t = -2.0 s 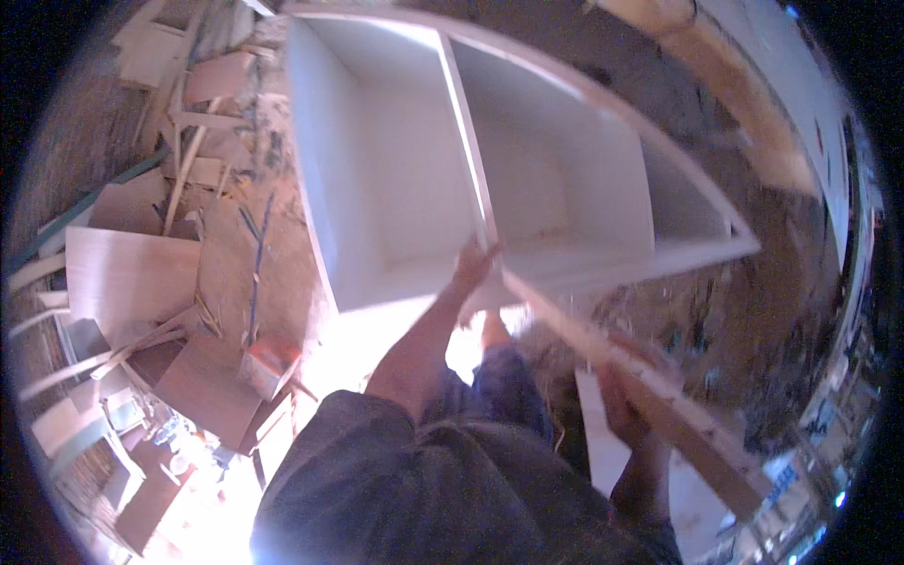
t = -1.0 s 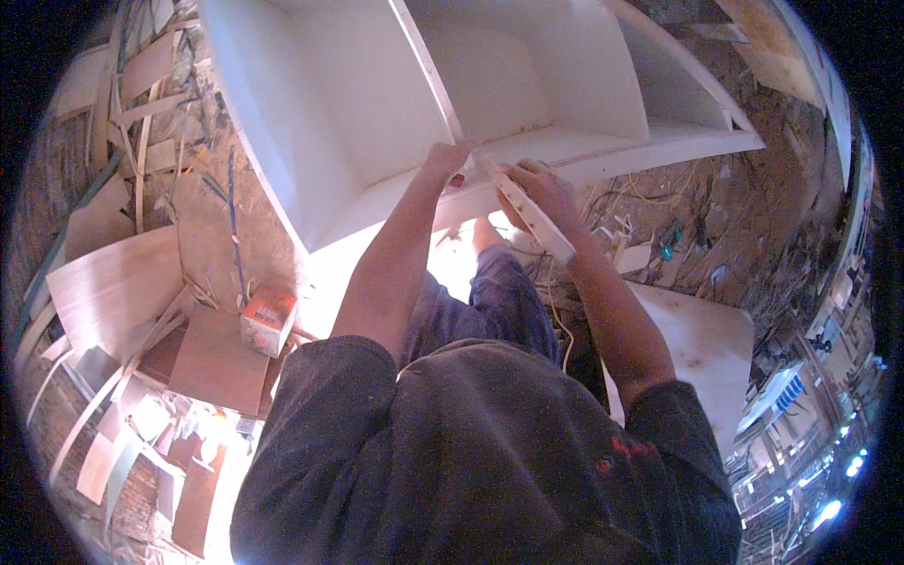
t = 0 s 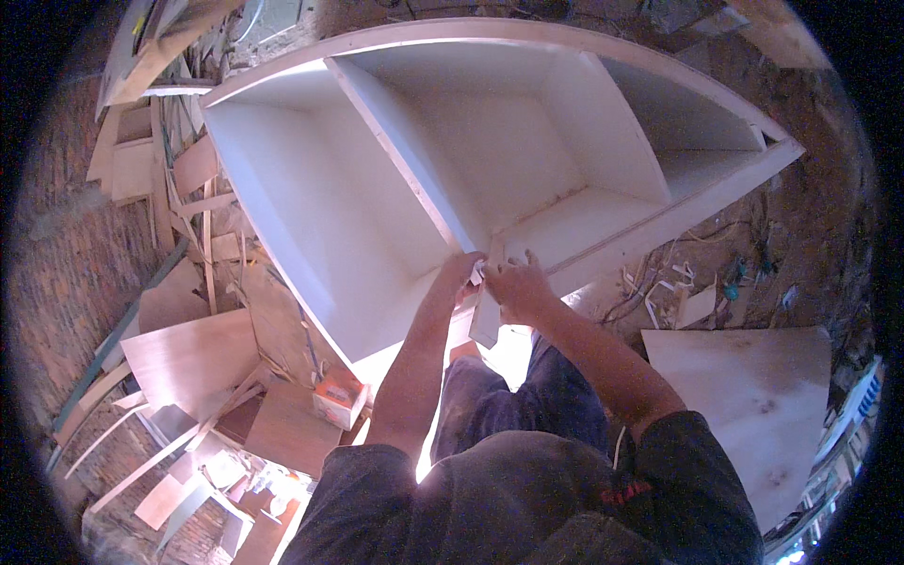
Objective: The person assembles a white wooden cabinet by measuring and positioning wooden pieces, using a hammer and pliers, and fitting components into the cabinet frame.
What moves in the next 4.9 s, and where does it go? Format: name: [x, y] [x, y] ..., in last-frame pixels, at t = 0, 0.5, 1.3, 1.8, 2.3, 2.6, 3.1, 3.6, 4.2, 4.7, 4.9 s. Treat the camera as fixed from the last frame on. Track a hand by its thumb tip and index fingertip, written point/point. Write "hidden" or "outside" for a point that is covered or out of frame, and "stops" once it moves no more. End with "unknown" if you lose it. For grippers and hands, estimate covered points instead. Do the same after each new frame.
long narrow wooden strip: [489, 294] [487, 288] [536, 286] [531, 279] [520, 283] [512, 285] [504, 287] [513, 278] stops
white notched shelf panel: [407, 155] [417, 162] [401, 153] [398, 154] [423, 149] [411, 143] [402, 167] [425, 201] [424, 200] [434, 210] [427, 208]
left hand: [483, 253]/[484, 258] [458, 226]/[435, 216] [478, 204]/[440, 183] [510, 242]/[469, 219] [525, 236]/[487, 209] [505, 242]/[479, 208] [491, 232]/[438, 194] [496, 234]/[446, 202] [500, 232]/[449, 203] [496, 235]/[447, 202] [493, 236]/[443, 204]
right hand: [500, 307]/[488, 264] [489, 332]/[486, 291] [514, 289]/[512, 272] [527, 298]/[520, 271] [508, 296]/[512, 284] [502, 294]/[512, 289] [499, 307]/[513, 297] [500, 299]/[511, 290] [500, 291]/[512, 283] [506, 293]/[502, 268] [504, 292]/[505, 274]

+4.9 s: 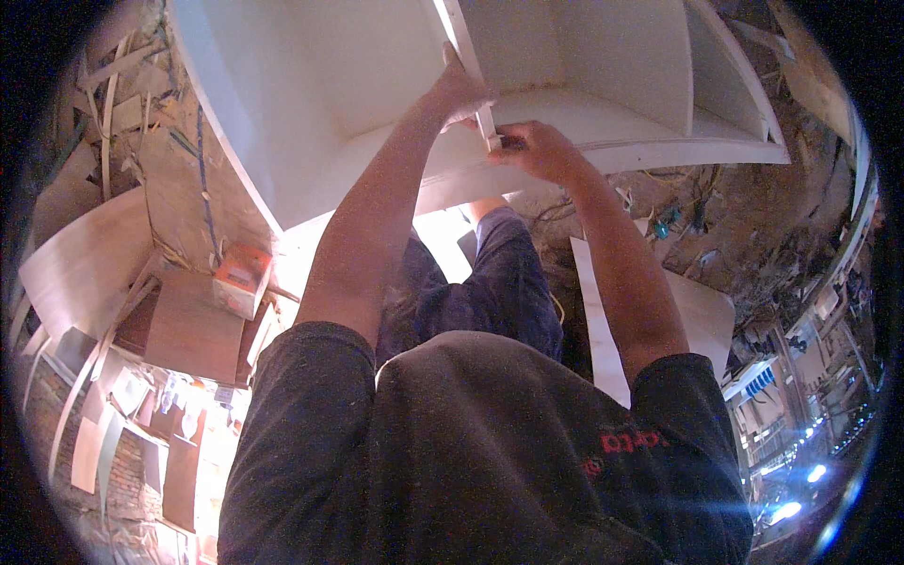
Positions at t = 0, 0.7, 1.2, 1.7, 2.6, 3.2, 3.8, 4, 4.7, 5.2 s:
long narrow wooden strip: [496, 143] [494, 141] hidden hidden hidden hidden [478, 149] [478, 149] hidden hidden
white notched shelf panel: [458, 35] outside outside outside outside outside outside outside outside [384, 3]
left hand: [500, 96]/[438, 49] [474, 96]/[414, 55] [277, 215]/[251, 210] [308, 208]/[301, 196] [301, 213]/[290, 198] [335, 302]/[330, 294] [354, 317]/[362, 320] [355, 313]/[366, 318] [390, 79]/[351, 80] [371, 2]/[354, 7]
right hand: [495, 161]/[494, 142] [498, 153]/[513, 126] [562, 264]/[567, 259] [534, 234]/[539, 224] [540, 240]/[546, 239] [465, 117]/[504, 94] [606, 220]/[607, 213] [581, 218]/[587, 211] [474, 145]/[488, 143] [450, 152]/[453, 151]

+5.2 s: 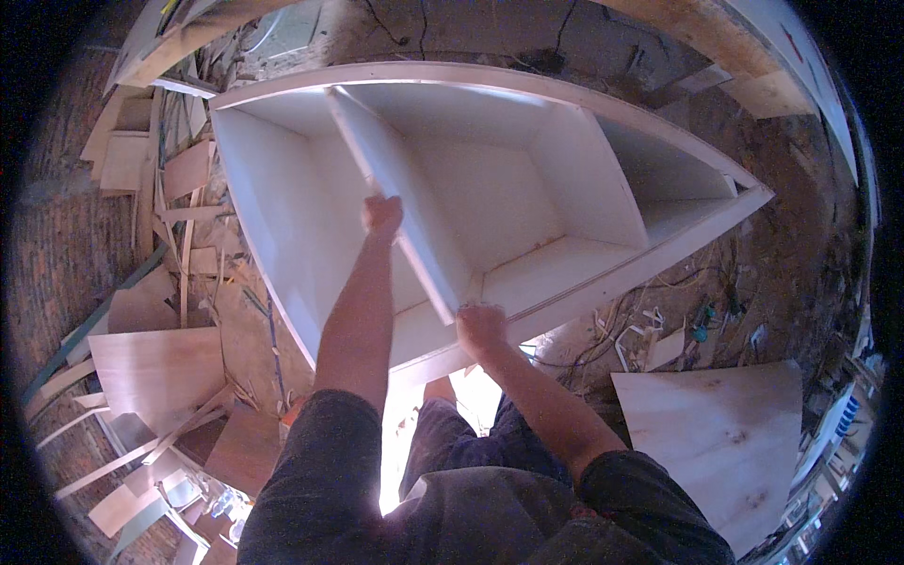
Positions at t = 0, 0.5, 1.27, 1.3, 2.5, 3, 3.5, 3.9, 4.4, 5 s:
long narrow wooden strip: hidden [502, 326] [754, 364] [772, 352] [745, 414] [748, 407] [839, 332] hidden hidden hidden
white notched shelf panel: [403, 205] [325, 254] [157, 419] [155, 415] hidden hidden hidden hidden hidden hidden
left hand: [397, 201]/[386, 203] [310, 267]/[303, 262] [156, 444]/[169, 412] [158, 447]/[171, 415] unknown
right hand: [465, 324]/[468, 323] [525, 340]/[535, 330] [750, 484]/[746, 469] [753, 486]/[749, 469] [690, 452]/[688, 452] [714, 439]/[715, 436] [803, 351]/[803, 355] [860, 252]/[859, 253] [852, 188]/[846, 188] [862, 186]/[858, 187]

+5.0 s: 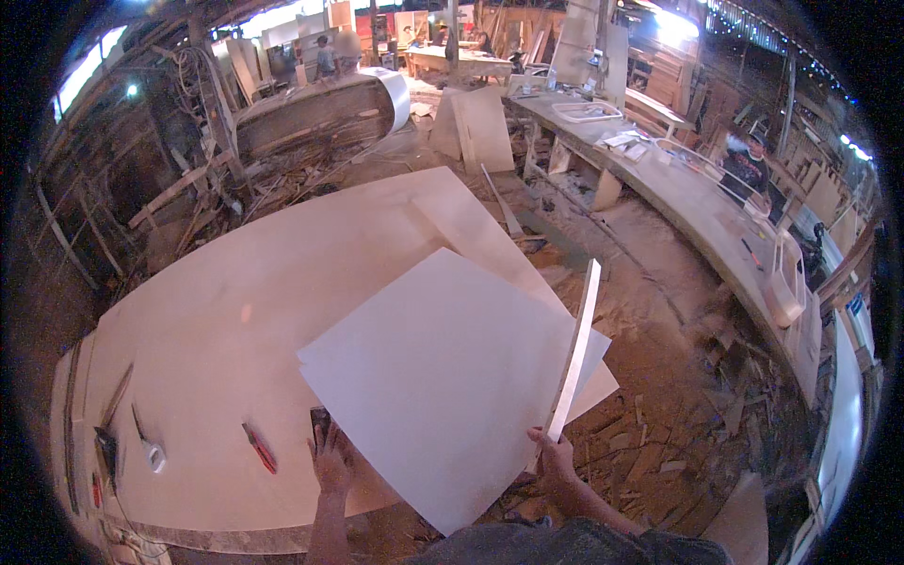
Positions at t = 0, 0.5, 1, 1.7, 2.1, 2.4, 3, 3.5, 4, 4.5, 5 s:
long narrow wooden strip: [576, 353] [566, 363] [529, 402] [520, 344] [510, 314] [464, 320] [447, 412] [442, 437] [444, 436] [409, 475] [410, 471]
white notched shelf panel: [449, 379] [449, 379] [449, 379] [397, 385] [390, 397] [361, 390] [363, 403] stops
flat black rectangular scraper: [321, 428] [325, 438] [252, 450] [241, 445] stops
left hand: [350, 446]/[337, 426] [331, 423]/[313, 403] [246, 433]/[233, 415] [359, 488]/[323, 460] [368, 512]/[329, 482] [326, 505]/[304, 482] [344, 488]/[332, 471] [376, 526]/[389, 514] [383, 526]/[389, 518] [321, 522]/[307, 511] [322, 517]/[305, 512]
right hand: [530, 434]/[534, 432] [517, 433]/[522, 434] [445, 468]/[447, 467] [538, 430]/[550, 412] [536, 428]/[554, 412] [495, 399]/[508, 383] [442, 466]/[436, 470] [469, 401]/[490, 387] [473, 368]/[489, 354] [523, 396]/[527, 387] [518, 394]/[525, 388]

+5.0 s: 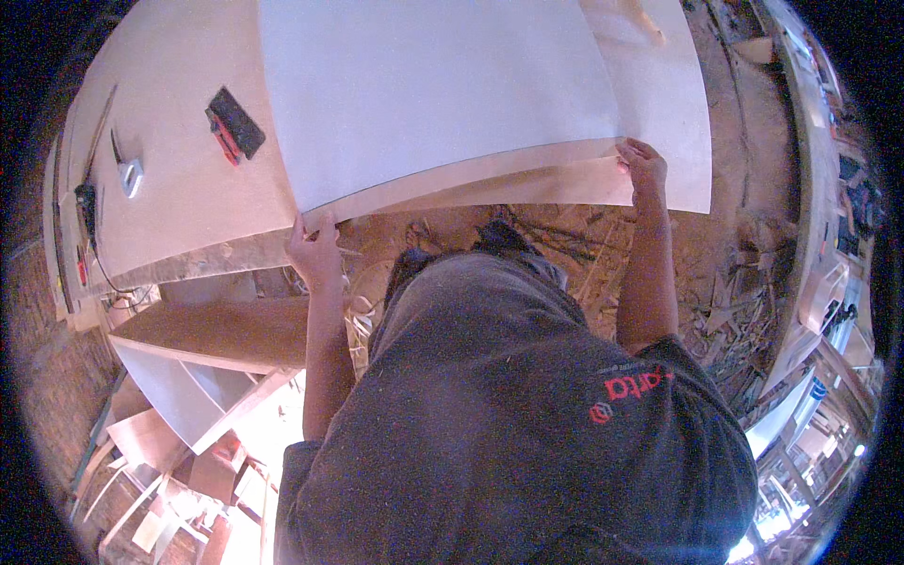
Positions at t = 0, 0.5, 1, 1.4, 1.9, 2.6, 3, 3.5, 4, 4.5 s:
long narrow wooden strip: [463, 172] [470, 172] [474, 170] [472, 169] [474, 166] [468, 168] [463, 169] [471, 165] [476, 164] [421, 175]
left hand: [330, 216]/[308, 209] [313, 211]/[301, 217] [316, 209]/[302, 216] [312, 209]/[301, 213] [299, 210]/[288, 217] [302, 204]/[292, 210] [308, 205]/[298, 215] [317, 202]/[304, 212] [324, 207]/[300, 209] [332, 278]/[308, 291]
right hand: [619, 144]/[623, 141] [612, 145]/[618, 139] [618, 148]/[621, 140] [617, 146]/[619, 141] [607, 147]/[611, 142] [607, 144]/[613, 137] [599, 131]/[615, 131] [607, 132]/[620, 132] [612, 137]/[619, 131] [551, 158]/[550, 128]

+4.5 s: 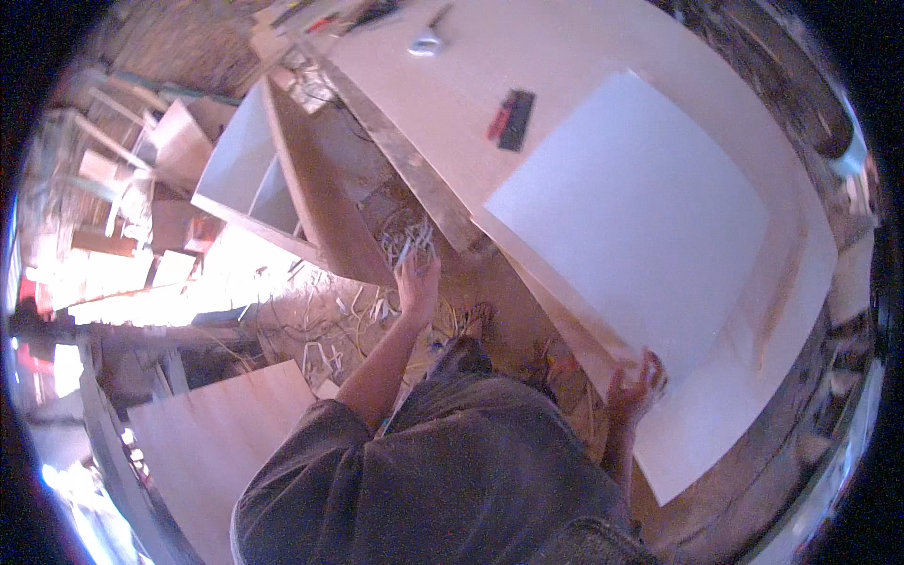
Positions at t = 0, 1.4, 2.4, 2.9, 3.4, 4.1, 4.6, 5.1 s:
left hand: [437, 260]/[415, 245] [434, 388]/[433, 391] [299, 399]/[300, 405] [279, 376]/[282, 379] [228, 323]/[234, 327] [182, 263]/[186, 267] [182, 244]/[183, 248] [166, 208]/[168, 212]
right hand: [627, 364]/[647, 347] [508, 276]/[502, 263] [349, 294]/[354, 284] [248, 240]/[253, 237] [186, 229]/[189, 226] [197, 174]/[200, 171] [195, 178]/[198, 177] [216, 140]/[219, 141]

